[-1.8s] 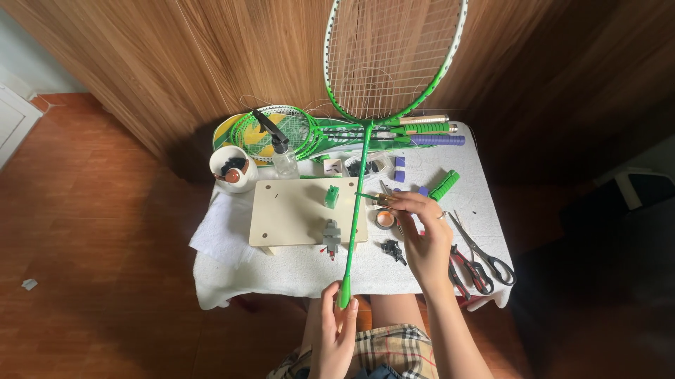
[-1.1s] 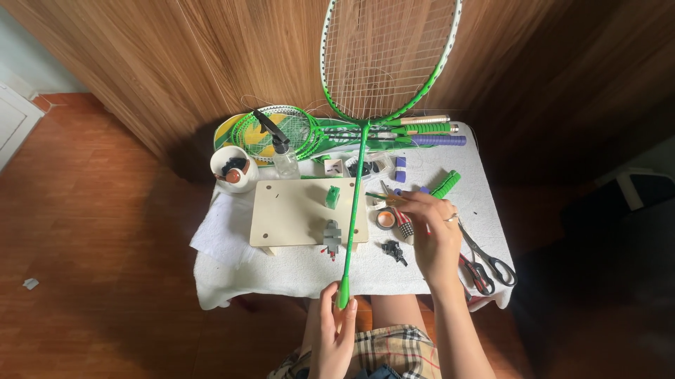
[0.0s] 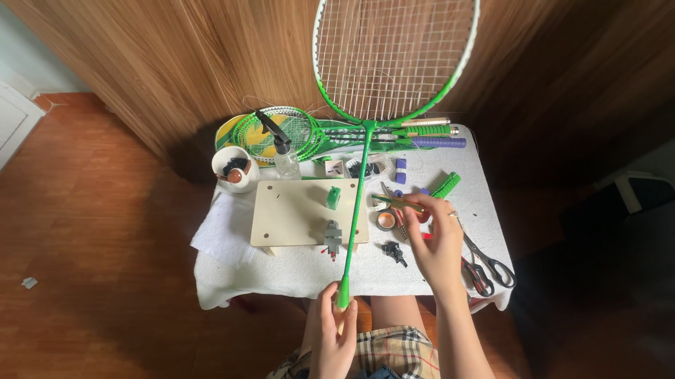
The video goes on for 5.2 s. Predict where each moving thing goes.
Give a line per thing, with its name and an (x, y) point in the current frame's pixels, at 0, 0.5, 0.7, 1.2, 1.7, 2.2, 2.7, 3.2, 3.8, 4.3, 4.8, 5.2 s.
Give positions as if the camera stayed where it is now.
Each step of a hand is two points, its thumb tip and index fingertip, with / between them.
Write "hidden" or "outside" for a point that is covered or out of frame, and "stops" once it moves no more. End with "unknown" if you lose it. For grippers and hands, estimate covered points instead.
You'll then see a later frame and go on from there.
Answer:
green and white badminton racket: (368, 141) (365, 141) (361, 141) (302, 119) (325, 135) (333, 138) (329, 140) (366, 135) (375, 135) (373, 134) (369, 135) (366, 136)
gold-capped nail polish brush: (399, 203) (395, 203) (383, 200) (348, 176) (340, 176) (338, 183) (355, 179) (387, 238) (394, 237) (395, 235) (387, 234) (385, 235)
left hand: (353, 303)/(341, 282) (352, 303)/(340, 281) (349, 303)/(340, 285) (322, 298)/(310, 275) (331, 302)/(321, 282) (335, 304)/(325, 283) (338, 306)/(332, 287) (358, 305)/(351, 284) stops
right hand: (403, 212)/(409, 199) (402, 211)/(406, 199) (393, 207)/(398, 195) (352, 182)/(354, 165) (343, 182)/(333, 162) (341, 186)/(337, 174) (356, 185)/(350, 167) (400, 240)/(406, 234) (403, 243)/(410, 239) (404, 244)/(413, 238) (397, 242)/(406, 236) (393, 243)/(401, 235)

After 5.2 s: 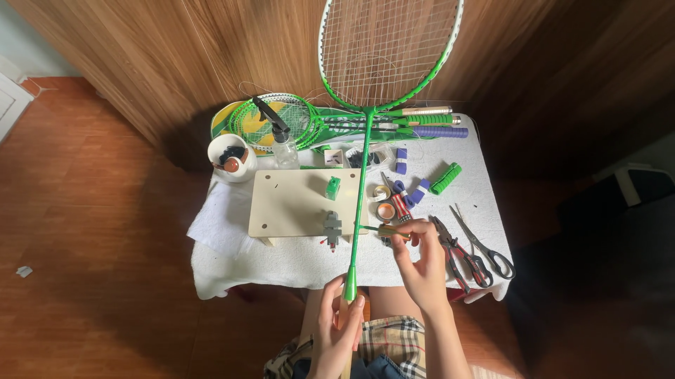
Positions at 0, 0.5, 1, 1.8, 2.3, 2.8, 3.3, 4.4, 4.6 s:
gold-capped nail polish brush: (387, 231) (387, 234) (390, 232) (386, 231) (384, 226) (386, 231) (390, 231) (385, 245) (388, 242)
right hand: (395, 239)/(403, 232) (397, 253)/(400, 245) (405, 250)/(406, 245) (404, 251)/(401, 242) (404, 248)/(398, 237) (406, 252)/(399, 242) (411, 252)/(404, 243) (399, 252)/(402, 239) (401, 251)/(406, 238)

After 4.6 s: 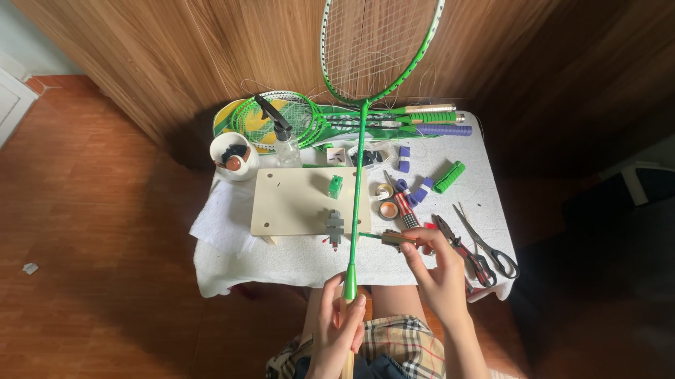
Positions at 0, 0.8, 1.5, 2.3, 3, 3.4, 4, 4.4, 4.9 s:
green and white badminton racket: (363, 120) (363, 121) (363, 120) (367, 119) (370, 120) (372, 120) (375, 121) (372, 122) (341, 87)
gold-capped nail polish brush: (389, 239) (387, 236) (384, 237) (381, 241) (387, 231) (386, 234) (391, 226) (396, 221) (440, 234)
left hand: (362, 299)/(352, 275) (361, 297)/(352, 275) (360, 298)/(352, 275) (361, 296)/(352, 274) (361, 298)/(351, 274) (361, 297)/(350, 274) (361, 297)/(350, 274) (359, 297)/(347, 274) (319, 273)/(350, 257)
right hand: (402, 248)/(407, 235) (403, 250)/(405, 240) (405, 247)/(400, 246) (406, 250)/(398, 247) (408, 241)/(403, 239) (406, 242)/(402, 241) (411, 237)/(405, 234) (418, 233)/(409, 228) (446, 244)/(449, 234)

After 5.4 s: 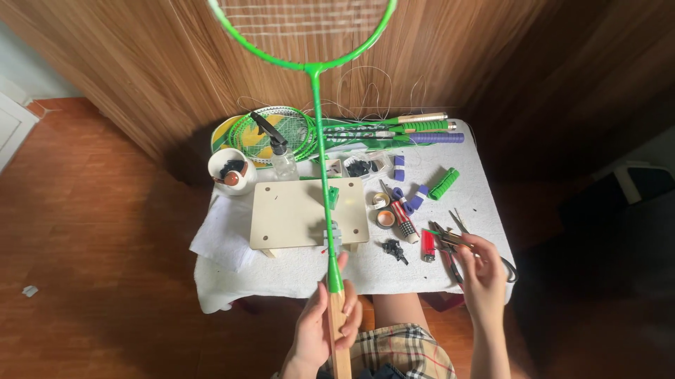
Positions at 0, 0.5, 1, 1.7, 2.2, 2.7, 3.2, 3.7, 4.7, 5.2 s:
green and white badminton racket: (316, 95) (270, 120) (276, 124) (282, 125) (290, 126) (298, 127) (325, 127) (333, 127) (348, 110) (349, 106)
gold-capped nail polish brush: (451, 238) (358, 187) (339, 177) (335, 182) (335, 186) (358, 176) (381, 256) (369, 263) (377, 251) (376, 247)
left hand: (317, 282)/(344, 256) (324, 297)/(327, 276) (326, 296)/(329, 283) (330, 298)/(332, 287) (334, 301)/(336, 289) (339, 301)/(340, 292) (354, 297)/(348, 301) (356, 296)/(349, 301) (365, 280)/(356, 278) (364, 277)/(356, 277)
right hand: (461, 250)/(462, 237) (362, 192)/(356, 167) (346, 181)/(332, 161) (341, 187)/(326, 168) (339, 191)/(327, 175) (362, 179)/(359, 164) (395, 260)/(402, 254) (379, 267)/(386, 260) (386, 260)/(394, 251) (385, 254)/(391, 245)

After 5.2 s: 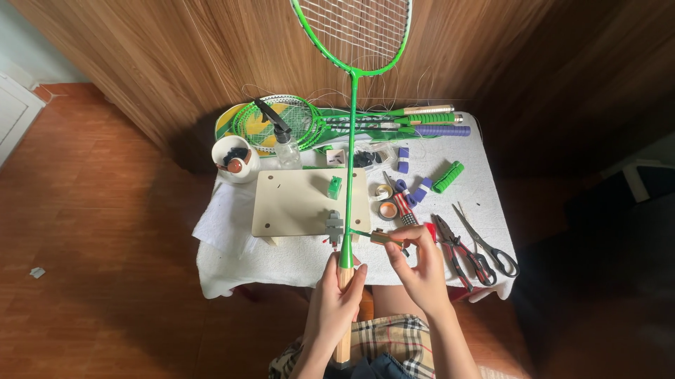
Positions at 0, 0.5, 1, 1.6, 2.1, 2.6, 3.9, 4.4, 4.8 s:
gold-capped nail polish brush: (380, 238) (384, 233) (379, 231) (390, 222) (384, 218) stops
right hand: (388, 246)/(395, 237) (396, 242)/(403, 233) (389, 239)/(397, 229) (400, 232)/(407, 222) (396, 226)/(403, 216) (392, 228)/(401, 219) (402, 224)/(392, 219) stops

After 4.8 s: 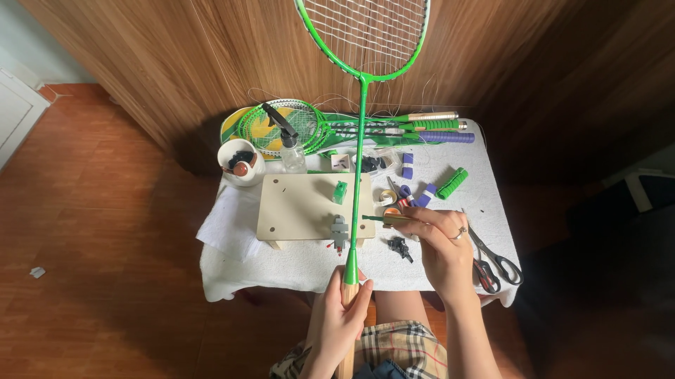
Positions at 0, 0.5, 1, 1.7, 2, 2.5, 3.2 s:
green and white badminton racket: (364, 98) (366, 98) (365, 98) (366, 99) (365, 98) (365, 98) (383, 120)
gold-capped nail polish brush: (391, 219) (394, 216) (394, 212) (386, 227) (392, 227) (408, 223) (414, 210)
left hand: (372, 283)/(363, 282) (371, 284)/(363, 285) (373, 288)/(367, 286) (373, 288)/(366, 287) (373, 287)/(365, 286) (374, 298)/(370, 296) (376, 303)/(372, 301)
right hand: (412, 228)/(399, 226) (415, 226)/(404, 222) (414, 223)/(407, 218) (409, 233)/(395, 231) (414, 235)/(400, 231) (427, 232)/(420, 228) (426, 217)/(431, 202)

